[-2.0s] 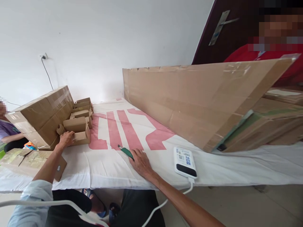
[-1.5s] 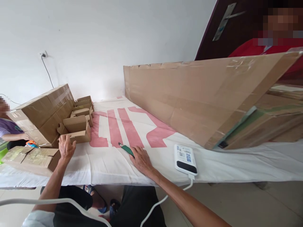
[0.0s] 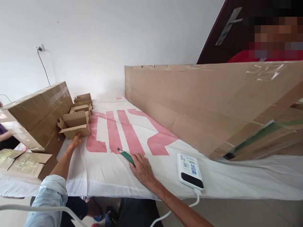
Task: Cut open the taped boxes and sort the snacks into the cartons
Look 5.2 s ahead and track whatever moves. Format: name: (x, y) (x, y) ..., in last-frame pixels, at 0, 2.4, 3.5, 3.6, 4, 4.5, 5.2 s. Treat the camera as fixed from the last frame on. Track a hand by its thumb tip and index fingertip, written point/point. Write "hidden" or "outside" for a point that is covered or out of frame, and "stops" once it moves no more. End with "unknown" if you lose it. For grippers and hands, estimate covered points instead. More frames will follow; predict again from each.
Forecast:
small taped cardboard box: (33, 167) (33, 167) (74, 170) (80, 171) (79, 171) (79, 171) (81, 173)
left hand: (83, 139)/(82, 133) outside (70, 177)/(69, 162) (65, 172)/(64, 159) (59, 169)/(61, 162) (57, 167)/(60, 164) (62, 170)/(62, 170)

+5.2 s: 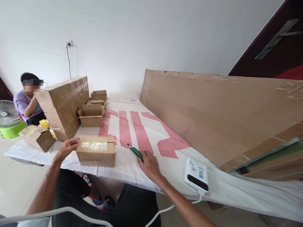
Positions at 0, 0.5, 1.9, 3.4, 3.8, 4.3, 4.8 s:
green utility knife: (136, 152) (136, 152) (117, 145) (95, 148) (94, 148) (92, 148) (91, 147)
left hand: (82, 145)/(80, 146) (85, 147)/(85, 144) (83, 152)/(85, 148) (83, 154)/(86, 151) stops
right hand: (139, 157)/(138, 154) (139, 157)/(138, 154) (117, 148)/(114, 147) (99, 149)/(94, 149) (98, 148)/(95, 148) stops

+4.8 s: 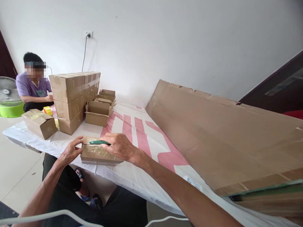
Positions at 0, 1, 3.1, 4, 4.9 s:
small taped cardboard box: (100, 151) (101, 150) (101, 144) stops
green utility knife: (98, 143) hidden (146, 160) stops
left hand: (87, 148)/(89, 145) (86, 148)/(89, 143) (80, 135)/(81, 127) (92, 152)/(86, 133) (93, 153)/(86, 137)

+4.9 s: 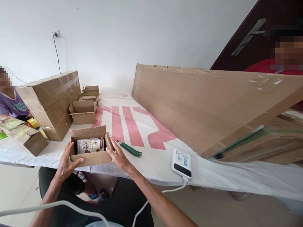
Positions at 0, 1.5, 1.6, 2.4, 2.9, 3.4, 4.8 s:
bunch of Super Meal snack packets: (90, 146) (89, 146) (89, 146) (89, 147) (89, 151) (89, 149) (93, 124)
left hand: (83, 157)/(75, 142) (84, 159)/(77, 144) (85, 159)/(78, 144) (87, 161)/(79, 146) (86, 162)/(79, 146) (85, 158)/(76, 141) (94, 141)/(92, 128)
right hand: (106, 147)/(108, 136) (98, 145)/(98, 145) (98, 147)/(99, 145) (98, 148)/(99, 143) (99, 150)/(100, 148) (98, 145)/(97, 148) (89, 140)/(88, 128)

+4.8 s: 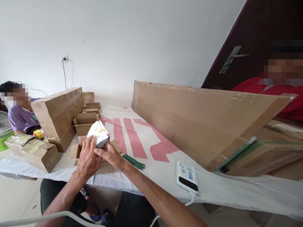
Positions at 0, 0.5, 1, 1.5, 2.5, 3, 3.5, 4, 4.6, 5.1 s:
bunch of Super Meal snack packets: (98, 134) (94, 143) (90, 137) (96, 137) (94, 133) (94, 134) (93, 135) (93, 135) (96, 131) (122, 122)
left hand: (99, 151)/(97, 138) (91, 148)/(89, 140) (93, 147)/(93, 137) (82, 144)/(87, 140) (89, 141)/(87, 139) (88, 141)/(88, 139) (88, 142)/(87, 140) (88, 142)/(87, 140) (89, 138)/(86, 129) (96, 176)/(102, 165)
right hand: (95, 150)/(93, 139) (106, 145)/(99, 140) (96, 148)/(91, 137) (107, 143)/(105, 139) (102, 136)/(102, 137) (101, 136)/(102, 139) (101, 137)/(103, 139) (100, 137)/(102, 139) (102, 136)/(102, 135) (125, 130)/(125, 129)

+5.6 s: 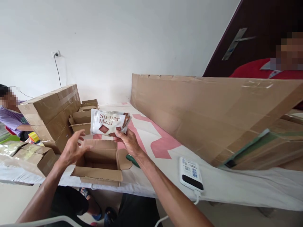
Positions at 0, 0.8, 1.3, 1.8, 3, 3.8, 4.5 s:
bunch of Super Meal snack packets: (110, 124) (77, 131) (84, 135) hidden (88, 125) (90, 119) (93, 115)
left hand: (94, 147)/(89, 133) (76, 135)/(69, 132) (82, 138)/(78, 136) unknown
right hand: (115, 130)/(115, 130) (110, 149)/(114, 154) (128, 144)/(120, 154) (130, 161)/(128, 162) (140, 164)/(137, 159) (145, 170)/(137, 159) (138, 162)/(135, 160)

